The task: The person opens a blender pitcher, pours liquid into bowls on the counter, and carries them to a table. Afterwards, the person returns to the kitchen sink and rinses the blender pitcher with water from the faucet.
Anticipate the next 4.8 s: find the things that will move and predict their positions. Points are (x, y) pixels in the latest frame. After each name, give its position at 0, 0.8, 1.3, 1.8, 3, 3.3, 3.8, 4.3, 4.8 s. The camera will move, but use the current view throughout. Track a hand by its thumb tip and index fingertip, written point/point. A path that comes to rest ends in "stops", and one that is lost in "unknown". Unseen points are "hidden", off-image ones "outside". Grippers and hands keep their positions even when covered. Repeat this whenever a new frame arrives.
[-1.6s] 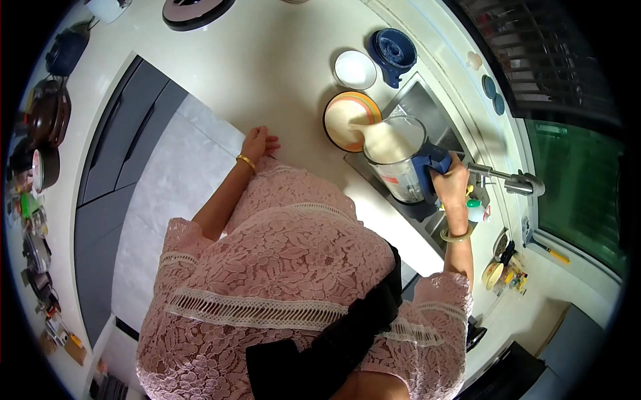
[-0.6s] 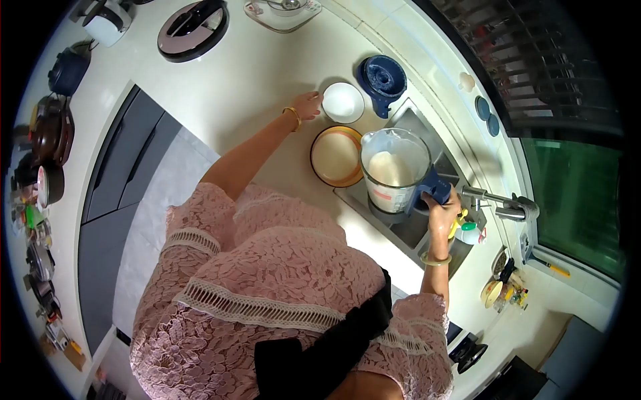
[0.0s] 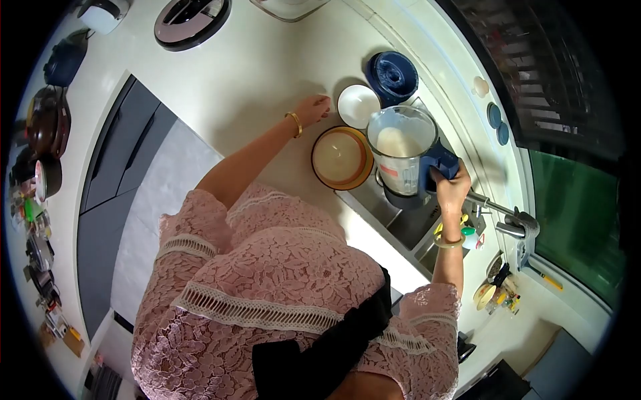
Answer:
clear blender pitcher with blue handle: (406, 155) (418, 159) (420, 161) (420, 161) (423, 163) stops
left hand: (329, 100)/(330, 103) (287, 132)/(291, 133) (291, 135)/(296, 136) (290, 139)/(295, 140) (294, 143)/(298, 143) unknown
right hand: (435, 167)/(444, 161) (448, 154)/(456, 147) (451, 154)/(458, 147) stops

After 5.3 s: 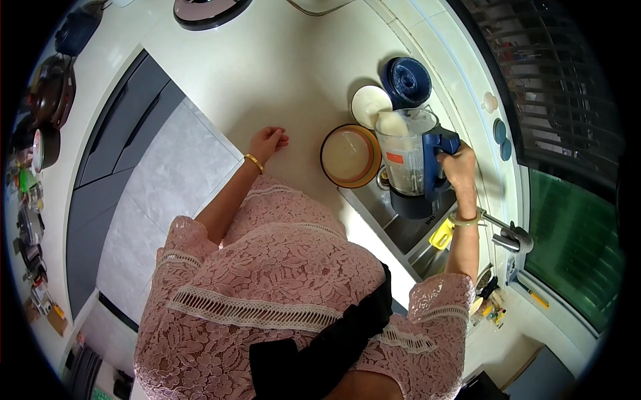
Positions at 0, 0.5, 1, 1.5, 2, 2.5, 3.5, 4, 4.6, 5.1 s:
clear blender pitcher with blue handle: (411, 161) (412, 158) (414, 165) (406, 182) (409, 192) (408, 185) (422, 165) (423, 158) (418, 157) (415, 154)
left hand: (279, 129)/(284, 130) (280, 130)/(285, 131) (283, 132)/(287, 133) (290, 131)/(294, 133) (286, 132)/(291, 134) (287, 131)/(291, 133) (285, 132)/(290, 134) (279, 134)/(283, 135) (275, 134)/(279, 135) (265, 100)/(270, 107)
right hand: (442, 155)/(447, 151) (441, 167)/(446, 157) (439, 190)/(447, 186) (440, 201)/(447, 191) (441, 197)/(447, 186) (439, 204)/(447, 191) (450, 179)/(457, 170) (454, 154)/(462, 145) (450, 145)/(456, 140) (444, 174)/(451, 163)

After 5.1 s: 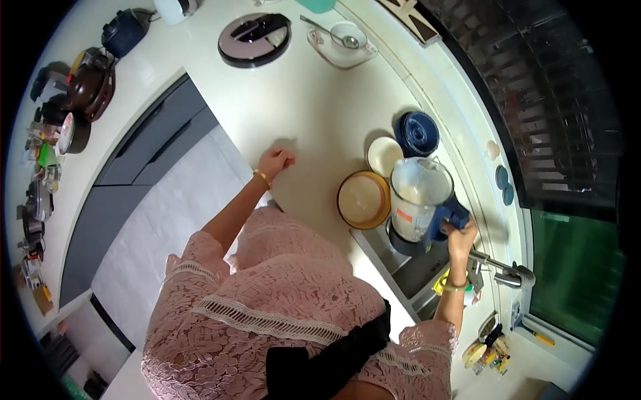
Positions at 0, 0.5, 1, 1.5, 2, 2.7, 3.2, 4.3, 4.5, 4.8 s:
clear blender pitcher with blue handle: (419, 205) (415, 218) (417, 215) (420, 218) (421, 226) (429, 241) (426, 246) (418, 247) stops
white bowl with dark rim: (348, 37) (348, 37) (348, 37) (348, 37) (355, 46) (496, 174) (466, 170) (380, 210) stops
metal ladle: (332, 32) (332, 32) (310, 17) (325, 47) (325, 47) (325, 47) (325, 47) hidden hidden hidden
left hand: (287, 148)/(290, 155) (319, 13)/(306, 17) (284, 19)/(285, 20) (312, 40)/(303, 36) (347, 62)/(345, 61) (492, 174)/(504, 172) (456, 150)/(469, 139) (373, 198)/(360, 196) stops
right hand: (444, 223)/(452, 212) (438, 247)/(451, 237) (437, 248)/(448, 240) (438, 253)/(450, 247) (437, 263)/(451, 258) (439, 277)/(449, 272) (440, 276)/(450, 269) (453, 254)/(461, 241) stops

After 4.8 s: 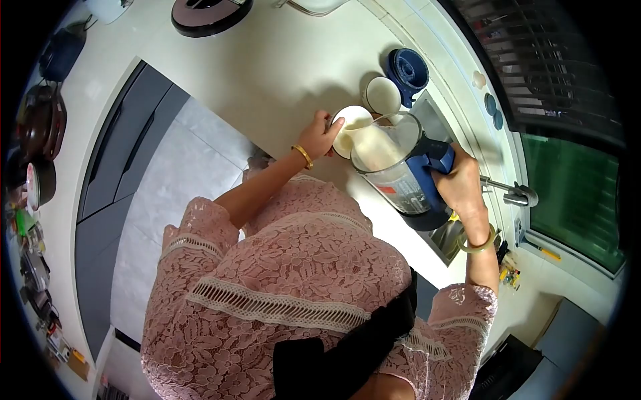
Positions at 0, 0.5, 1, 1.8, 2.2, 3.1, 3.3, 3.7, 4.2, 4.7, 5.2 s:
clear blender pitcher with blue handle: (399, 168) (398, 165) (397, 163) (399, 163) (405, 160) (403, 185) (404, 187) (403, 185) (404, 184) (411, 181) (412, 180)
white bowl with dark rim: (353, 131) (352, 128) (350, 128) (348, 127) (343, 118) (318, 113) (319, 114) (314, 115) (317, 115) (324, 118) (335, 124)
left hand: (342, 121)/(330, 121) (340, 118)/(329, 119) (338, 117)/(327, 119) (336, 115)/(326, 117) (326, 105)/(322, 113) (298, 102)/(297, 111) (298, 103)/(297, 112) (294, 103)/(293, 113) (297, 103)/(295, 113) (303, 104)/(301, 113) (317, 109)/(312, 118)
right hand: (438, 168)/(446, 159) (440, 163)/(446, 154) (439, 163)/(445, 151) (440, 171)/(445, 157) (442, 187)/(452, 175) (431, 176)/(439, 168) (433, 176)/(438, 166) (433, 173)/(439, 167) (435, 180)/(439, 170) (442, 201)/(452, 187) (444, 201)/(456, 186)

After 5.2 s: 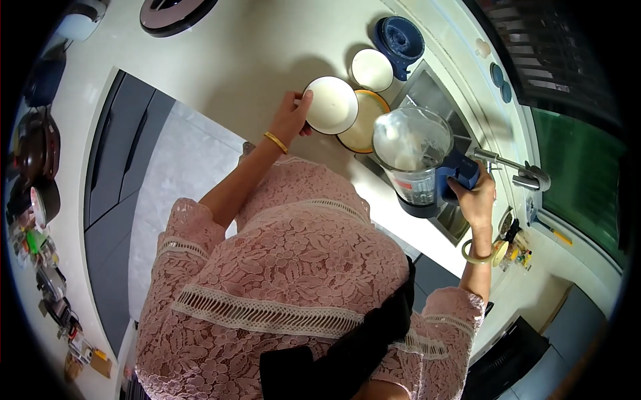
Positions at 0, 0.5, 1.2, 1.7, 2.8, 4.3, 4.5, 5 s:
clear blender pitcher with blue handle: (417, 160) (410, 152) (407, 161) (410, 161) (410, 162) (410, 170) (407, 170) (396, 170)
white bowl with dark rim: (330, 105) (348, 116) (345, 119) (344, 117) (341, 106) (311, 84) (306, 84) (278, 84)
left hand: (310, 92)/(307, 101) (347, 102)/(338, 106) (353, 108)/(341, 113) (350, 104)/(340, 112) (332, 92)/(329, 104) (279, 75)/(281, 84) (277, 76)/(280, 86) (234, 106)/(239, 107)
right hand: (453, 181)/(464, 165) (453, 155)/(461, 140) (453, 141)/(457, 129) (454, 143)/(458, 129) (447, 195)/(461, 183) (443, 199)/(459, 188) (437, 194)/(453, 185) (423, 167)/(435, 155)

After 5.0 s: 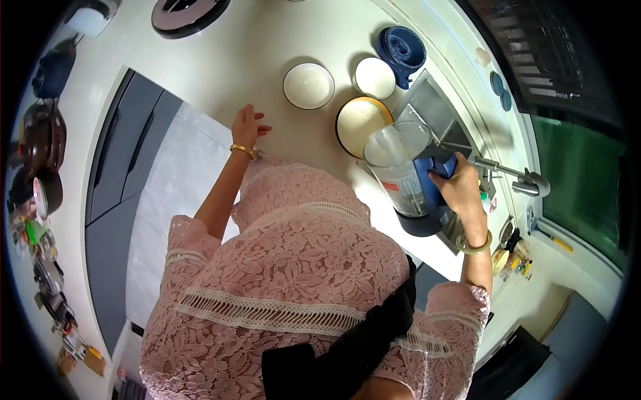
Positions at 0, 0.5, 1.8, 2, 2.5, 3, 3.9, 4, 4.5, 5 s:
clear blender pitcher with blue handle: (409, 176) (409, 173) (414, 169) (412, 161) (423, 164) (446, 177) (424, 177) (424, 174) (427, 167) (428, 168)
white bowl with dark rim: (309, 86) (309, 86) (309, 86) (309, 86) (312, 72) (358, 109) (369, 123) stops
left hand: (250, 105)/(254, 107) (257, 115)/(258, 113) (283, 98)/(286, 97) (285, 89)/(288, 88) (297, 85)/(298, 77) (332, 125)/(333, 118) (333, 144)/(336, 142) (336, 147)/(340, 148) (348, 154)/(353, 159) (344, 149)/(349, 153)
right hand: (435, 175)/(446, 163) (431, 155)/(443, 147) (438, 153)/(448, 143) (440, 164)/(446, 149) (453, 187)/(464, 177) (477, 202)/(490, 192) (455, 151)/(458, 144) (452, 146)/(456, 140) (452, 131)/(450, 127) (452, 132)/(451, 129)

